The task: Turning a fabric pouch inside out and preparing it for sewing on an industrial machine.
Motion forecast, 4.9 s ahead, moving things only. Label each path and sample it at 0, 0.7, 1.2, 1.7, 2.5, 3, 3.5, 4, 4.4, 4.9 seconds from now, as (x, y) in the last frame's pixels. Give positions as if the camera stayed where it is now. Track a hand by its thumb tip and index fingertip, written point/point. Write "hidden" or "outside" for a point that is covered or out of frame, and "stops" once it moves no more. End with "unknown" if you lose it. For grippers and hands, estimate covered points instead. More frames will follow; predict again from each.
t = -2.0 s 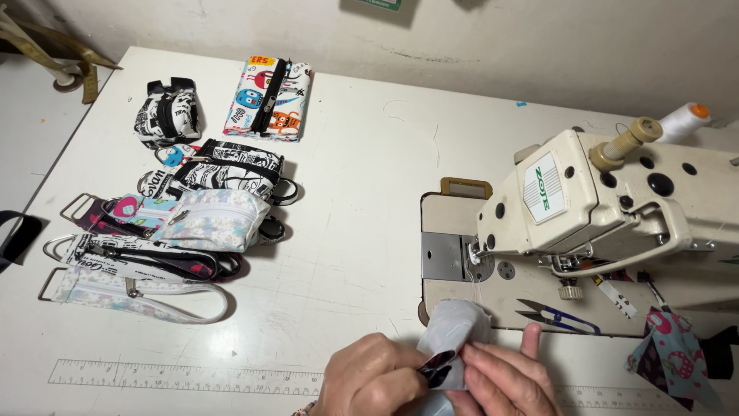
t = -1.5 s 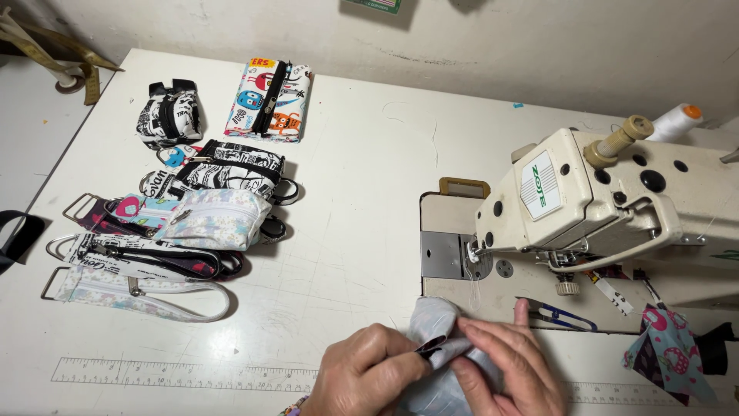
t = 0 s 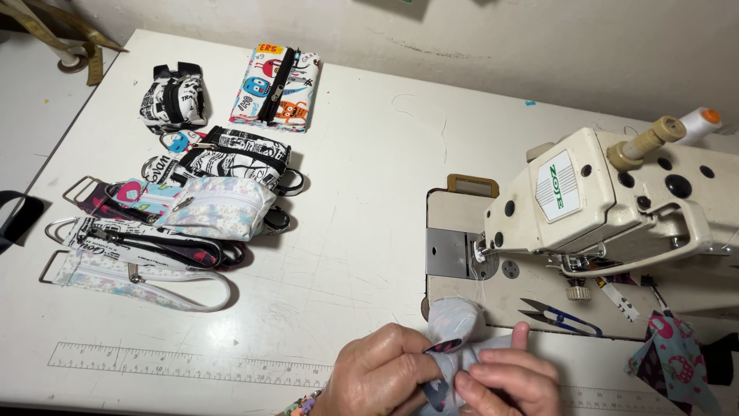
inside-out fabric pouch, pale grey-blue with dark printed interior: (457, 349) (444, 357) (455, 365) (461, 365) (468, 367) (475, 370) (477, 370) (477, 365) (466, 368) (459, 372)
left hand: (428, 360)/(443, 370) outside/(450, 395) outside/(451, 408) (458, 397)/(470, 373) (456, 396)/(449, 375) (463, 405)/(442, 382) outside/(468, 360) (450, 414)/(463, 397) (456, 384)/(440, 380) (439, 376)/(424, 375)
right hand: (459, 378)/(480, 371) (459, 392)/(457, 369) (477, 390)/(478, 406) (481, 408)/(486, 408) (501, 409)/(502, 392) (507, 408)/(504, 398) (496, 413)/(488, 399) outside/(496, 384) (481, 391)/(480, 374) (489, 400)/(491, 385)

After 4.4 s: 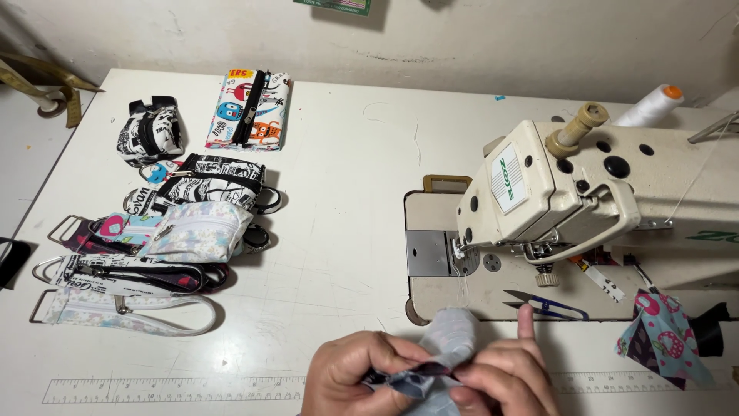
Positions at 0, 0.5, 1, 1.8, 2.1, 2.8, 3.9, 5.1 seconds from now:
inside-out fabric pouch, pale grey-blue with dark printed interior: (439, 364) (433, 369) (427, 362) (427, 367) (424, 368) (430, 371) (425, 352) (428, 366)
left hand: (425, 380)/(411, 379) (412, 375)/(398, 375) (413, 381)/(410, 371) (416, 369)/(403, 371) (416, 373)/(414, 358) (429, 380)/(427, 370) (419, 367)/(415, 382) (409, 385)/(410, 390)
right hand: (457, 386)/(458, 370) (464, 393)/(467, 379) (457, 394)/(471, 388) (436, 380)/(450, 361) (436, 376)/(446, 364) (447, 380)/(452, 369) (454, 385)/(458, 374) (448, 402)/(446, 393)

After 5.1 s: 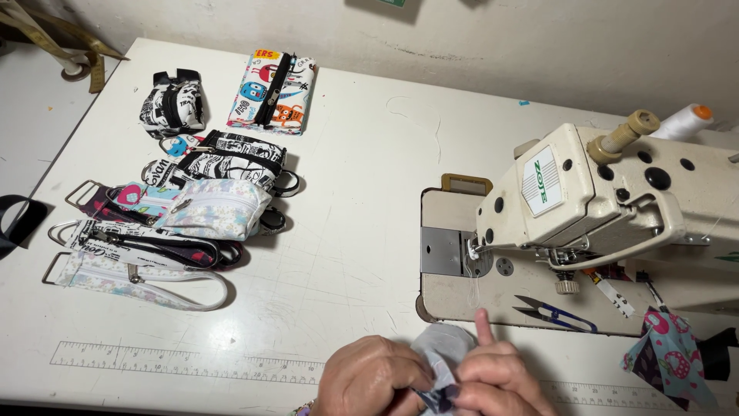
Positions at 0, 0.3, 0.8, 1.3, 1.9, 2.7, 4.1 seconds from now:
inside-out fabric pouch, pale grey-blue with dark printed interior: (442, 364) (439, 371) (441, 371) (440, 374) (446, 363) (450, 364) (484, 340)
left hand: (428, 381)/(426, 386) (425, 402)/(434, 395) (425, 390)/(428, 385) (421, 391)/(440, 380) (426, 389)/(435, 385) (429, 387)/(429, 383) (462, 301)/(456, 301)
right hand: (457, 402)/(456, 393) (464, 409)/(460, 398) (459, 398)/(471, 377) (452, 406)/(451, 390) (451, 397)/(457, 384) (452, 390)/(466, 390) (602, 263)/(617, 249)

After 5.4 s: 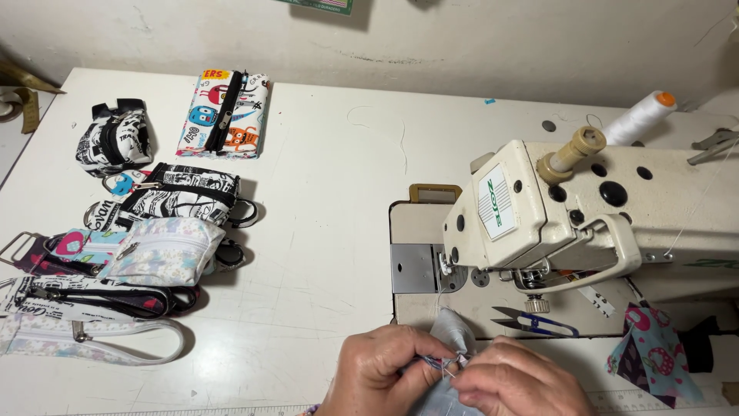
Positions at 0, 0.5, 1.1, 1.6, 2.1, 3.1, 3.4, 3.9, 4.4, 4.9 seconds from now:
inside-out fabric pouch, pale grey-blue with dark printed interior: (446, 367) (449, 372) (452, 376) (446, 374) (417, 406) outside (450, 404) (446, 392) (440, 405) (430, 411)
left hand: (449, 365)/(450, 360) (457, 367)/(452, 354) (455, 374)/(456, 373) (452, 366)/(465, 362) outside/(444, 376) outside/(429, 405) outside/(417, 379) outside/(388, 396) outside/(397, 403) outside/(416, 407)
right hand: (453, 394)/(456, 381) (478, 364)/(472, 362) (479, 368)/(466, 369) (463, 377)/(468, 348) (445, 384)/(442, 364) (470, 411)/(474, 396) (463, 392)/(486, 385) (487, 391)/(487, 399) (463, 413)/(455, 396) outside/(448, 415)

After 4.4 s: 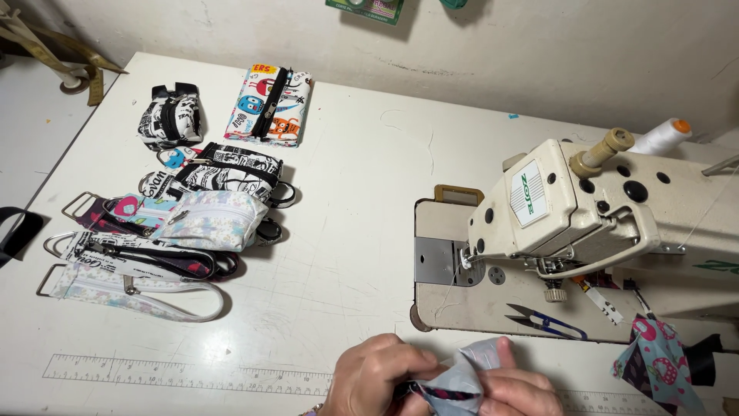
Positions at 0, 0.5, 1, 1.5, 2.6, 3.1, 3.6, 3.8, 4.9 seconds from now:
inside-out fabric pouch, pale grey-blue with dark printed interior: (458, 379) (449, 382) (448, 381) (445, 372) (462, 377) (450, 375) (442, 371) stops
left hand: (437, 373)/(428, 361) (448, 385)/(444, 367) (445, 392)/(449, 378) (447, 396)/(450, 388) (446, 388)/(447, 377) (440, 374)/(442, 363) (436, 364)/(433, 351) (433, 365)/(430, 353) (443, 411)/(441, 372)
right hand: (474, 396)/(467, 381) (458, 402)/(460, 396) (452, 399)/(452, 380) (439, 407)/(458, 391) (465, 401)/(488, 397) (455, 400)/(471, 375) (445, 372)/(469, 365) (445, 376)/(463, 376) (464, 402)/(468, 411)

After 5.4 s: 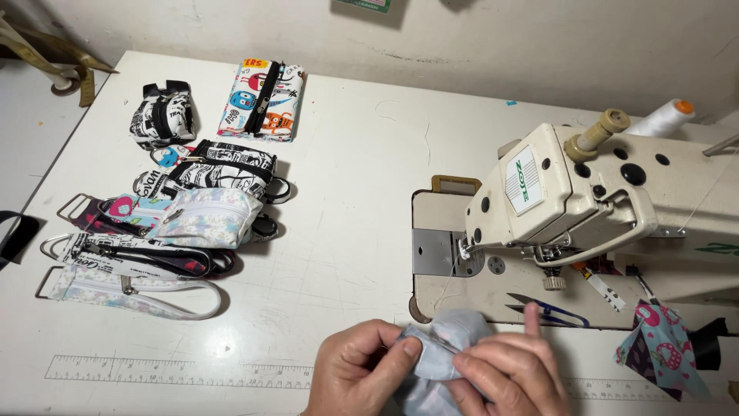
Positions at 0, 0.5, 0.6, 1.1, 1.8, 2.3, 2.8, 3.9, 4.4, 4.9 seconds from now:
inside-out fabric pouch, pale grey-blue with dark printed interior: (438, 361) (453, 359) (438, 350) (432, 353) (445, 347) (431, 353) (444, 345) (459, 353) (459, 358) (464, 366)
left hand: (415, 345)/(414, 361) (402, 323)/(398, 349) (400, 321)/(396, 347) (398, 318)/(394, 345) (408, 327)/(406, 352) (415, 329)/(406, 357) (424, 344)/(422, 358) (453, 388)/(453, 381) (451, 379)/(459, 373) (469, 381)/(474, 371)

